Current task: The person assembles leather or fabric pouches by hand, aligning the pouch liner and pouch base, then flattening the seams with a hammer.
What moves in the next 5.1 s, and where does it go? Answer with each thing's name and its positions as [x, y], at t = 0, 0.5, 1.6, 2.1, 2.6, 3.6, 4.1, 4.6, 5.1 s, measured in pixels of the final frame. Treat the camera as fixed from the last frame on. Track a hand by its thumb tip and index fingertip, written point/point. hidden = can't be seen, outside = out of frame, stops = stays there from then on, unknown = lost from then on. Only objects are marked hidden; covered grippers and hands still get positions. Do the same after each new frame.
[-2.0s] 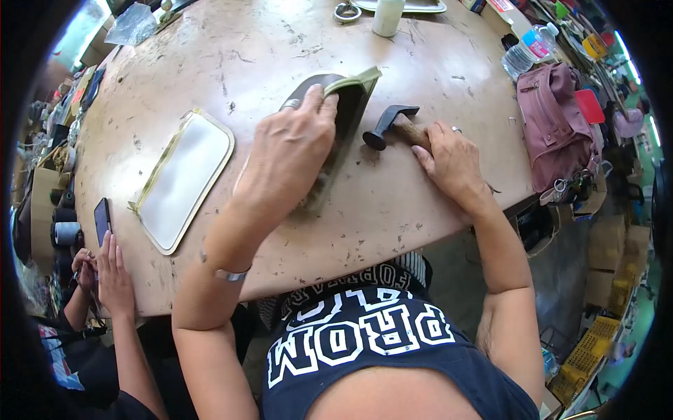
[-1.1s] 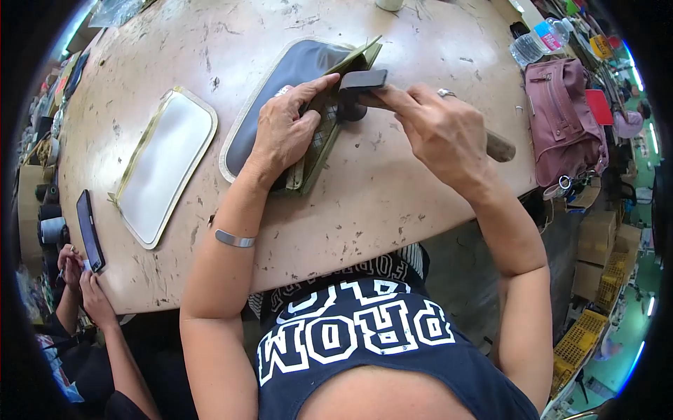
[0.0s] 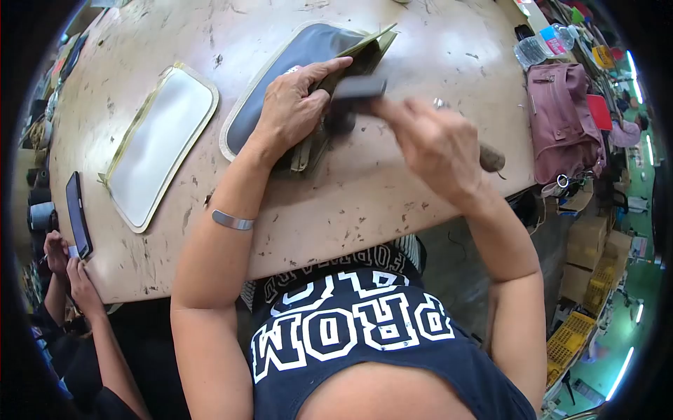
wooden-handled hammer: [405, 120] [430, 108] [418, 120] [419, 115] [404, 98] [397, 164] [381, 206] [419, 85] [441, 84]
dark grey pouch with olive zipper and lining: [297, 97] [294, 98] [230, 119] [270, 150] [268, 152] [272, 136] [272, 134] [272, 136] [305, 203]
left hand: [314, 95]/[339, 63] [328, 89]/[352, 71] [301, 224]/[310, 199] [257, 157]/[288, 108] [256, 154]/[288, 104] [276, 148]/[297, 87] [286, 150]/[305, 92] [281, 151]/[299, 93] [227, 235]/[274, 168]
right hand: [397, 117]/[370, 95] [415, 104]/[388, 71] [367, 109]/[338, 90] [395, 111]/[359, 82] [394, 94]/[359, 67] [388, 157]/[350, 137] [362, 212]/[328, 197] [410, 100]/[410, 60] [376, 174]/[340, 120]

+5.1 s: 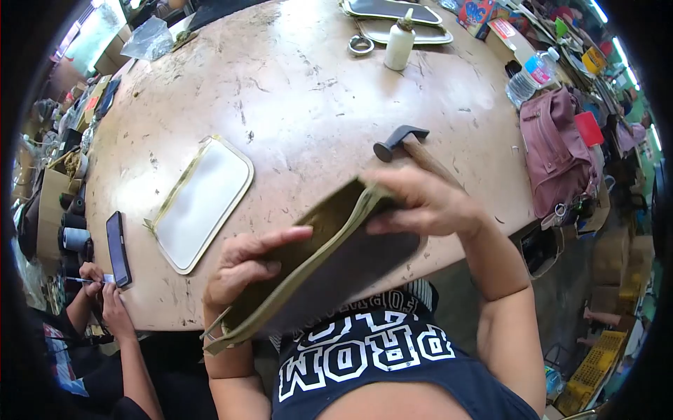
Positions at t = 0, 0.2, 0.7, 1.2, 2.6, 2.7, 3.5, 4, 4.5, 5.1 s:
dark grey pouch with olive zipper and lining: [326, 257] [322, 231] [246, 23] stops
cream pouch with olive zipper and lining: [203, 203] [203, 203] [207, 196] [236, 243] [297, 187] [299, 190] [308, 196] [316, 198] stops
left hand: [267, 278]/[300, 233] [194, 216]/[200, 191] [182, 187]/[179, 174] [196, 224]/[179, 218] [287, 249]/[291, 223] [289, 252]/[293, 226] [307, 244]/[302, 210] [306, 252]/[317, 218] [305, 264]/[302, 223] [308, 269]/[303, 249]
right hand: [370, 236]/[343, 200] [334, 175]/[314, 159] [281, 177]/[275, 173] [273, 173]/[239, 135] [310, 245]/[295, 212] [308, 247]/[299, 211] [307, 185]/[313, 183] [307, 180]/[313, 178] [338, 249]/[329, 229] [322, 259]/[316, 240]

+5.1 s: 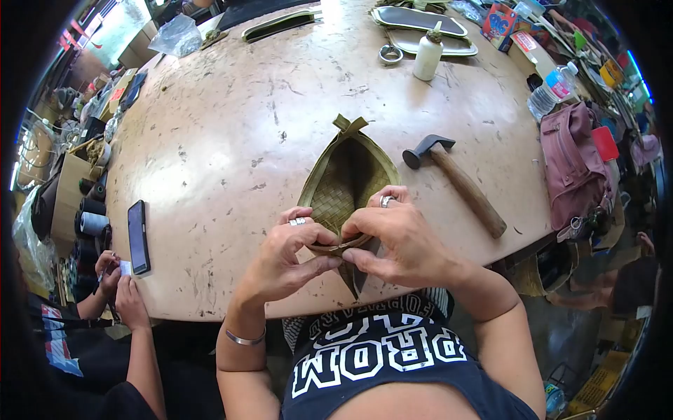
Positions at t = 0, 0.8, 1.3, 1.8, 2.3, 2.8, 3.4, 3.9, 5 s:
cream pouch with olive zipper and lining: [349, 202] [351, 218] [327, 235] [310, 245] [311, 246] [316, 246] stops
left hand: [338, 266]/[335, 246] [344, 264]/[333, 241] [335, 279]/[328, 260] [309, 290]/[300, 271] [305, 280]/[306, 271] [312, 292]/[321, 287] [313, 286]/[321, 284] [315, 286]/[311, 273] [307, 297]/[306, 292]
right hand: [352, 256]/[349, 238] [354, 263]/[354, 242] [352, 269]/[347, 252] [333, 280]/[322, 258] [337, 272]/[323, 268] [330, 274]/[329, 265] [330, 276]/[330, 270] [329, 274]/[334, 271] [340, 282]/[342, 278]

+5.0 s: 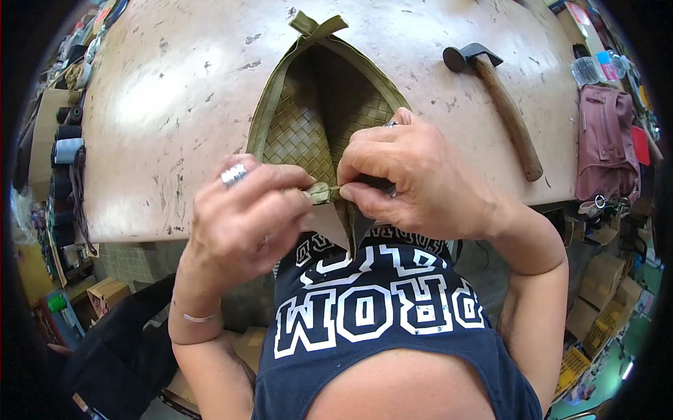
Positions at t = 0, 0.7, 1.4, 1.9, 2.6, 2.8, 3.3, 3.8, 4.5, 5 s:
cream pouch with olive zipper and lining: [326, 136] [331, 138] [316, 167] [322, 181] [354, 191] [356, 190] [355, 187] [355, 189] [363, 195] [373, 200]
left hand: [303, 209]/[303, 201] [319, 205]/[310, 190] [309, 232]/[318, 215] [316, 223]/[327, 208] [324, 193]/[349, 165] [322, 177]/[342, 159] [325, 172]/[330, 159] [337, 166]/[331, 155] [358, 175]/[343, 172] [337, 185]/[343, 156]
right hand: [356, 189]/[359, 184] [348, 195]/[356, 185] [356, 196]/[356, 188] [368, 189]/[372, 180] [395, 173]/[393, 167] [396, 165]/[393, 159] [401, 160]/[402, 157] [403, 162]/[399, 157] [380, 172]/[380, 162] [398, 167]/[401, 156]

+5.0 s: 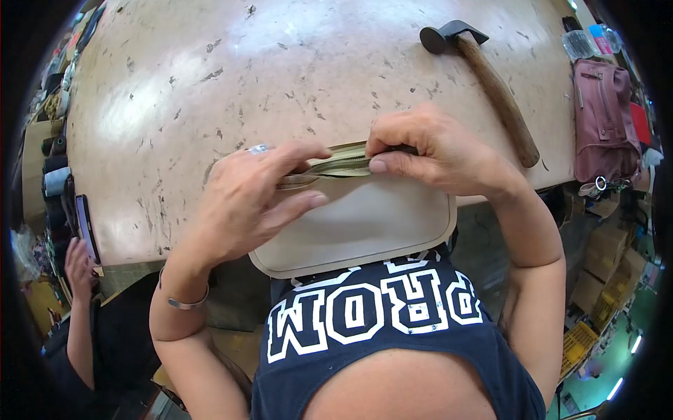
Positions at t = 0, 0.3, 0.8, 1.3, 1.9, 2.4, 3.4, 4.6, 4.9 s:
cream pouch with olive zipper and lining: [350, 208] [345, 207] [345, 211] [348, 209] [344, 214] [348, 216] [354, 207] [343, 212] [224, 190]
left hand: [310, 195]/[314, 163] [282, 194]/[292, 181] [311, 193]/[307, 174] [288, 189]/[303, 182] [311, 191]/[299, 179] [316, 193]/[308, 186] [285, 203]/[290, 192] [278, 239]/[271, 187] [184, 251]/[129, 167]
right hand: [374, 170]/[378, 157] [375, 171]/[384, 157] [383, 173]/[387, 162] [367, 162]/[365, 157] [359, 173]/[356, 166] [345, 186]/[348, 169] [358, 171]/[360, 164] [322, 198]/[323, 183] [266, 145]/[247, 116]

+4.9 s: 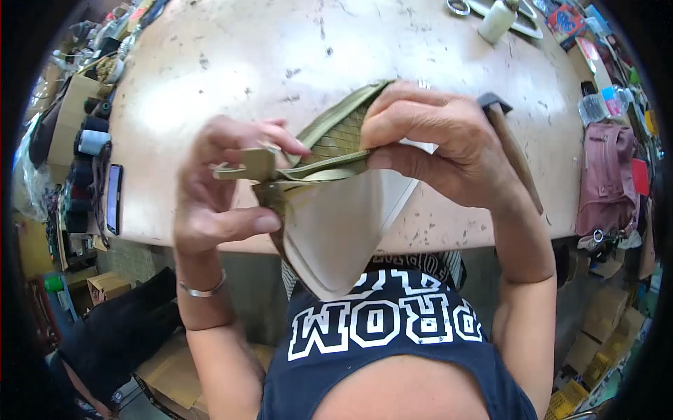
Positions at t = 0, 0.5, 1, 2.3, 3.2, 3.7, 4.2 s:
cream pouch with olive zipper and lining: [339, 189] [381, 186] [383, 192] [375, 190] [377, 193] [378, 193] [371, 192]
left hand: [282, 228]/[258, 149] [351, 225]/[302, 171] [369, 233]/[339, 194] [354, 233]/[356, 218] [356, 227]/[360, 220] [363, 230]/[364, 225] [346, 248]/[354, 227]
right hand: [372, 168]/[366, 146] [378, 222]/[375, 157] [365, 176]/[358, 150] [392, 208]/[376, 205] [381, 230]/[394, 218] [383, 238]/[390, 228] [377, 241]/[378, 229]

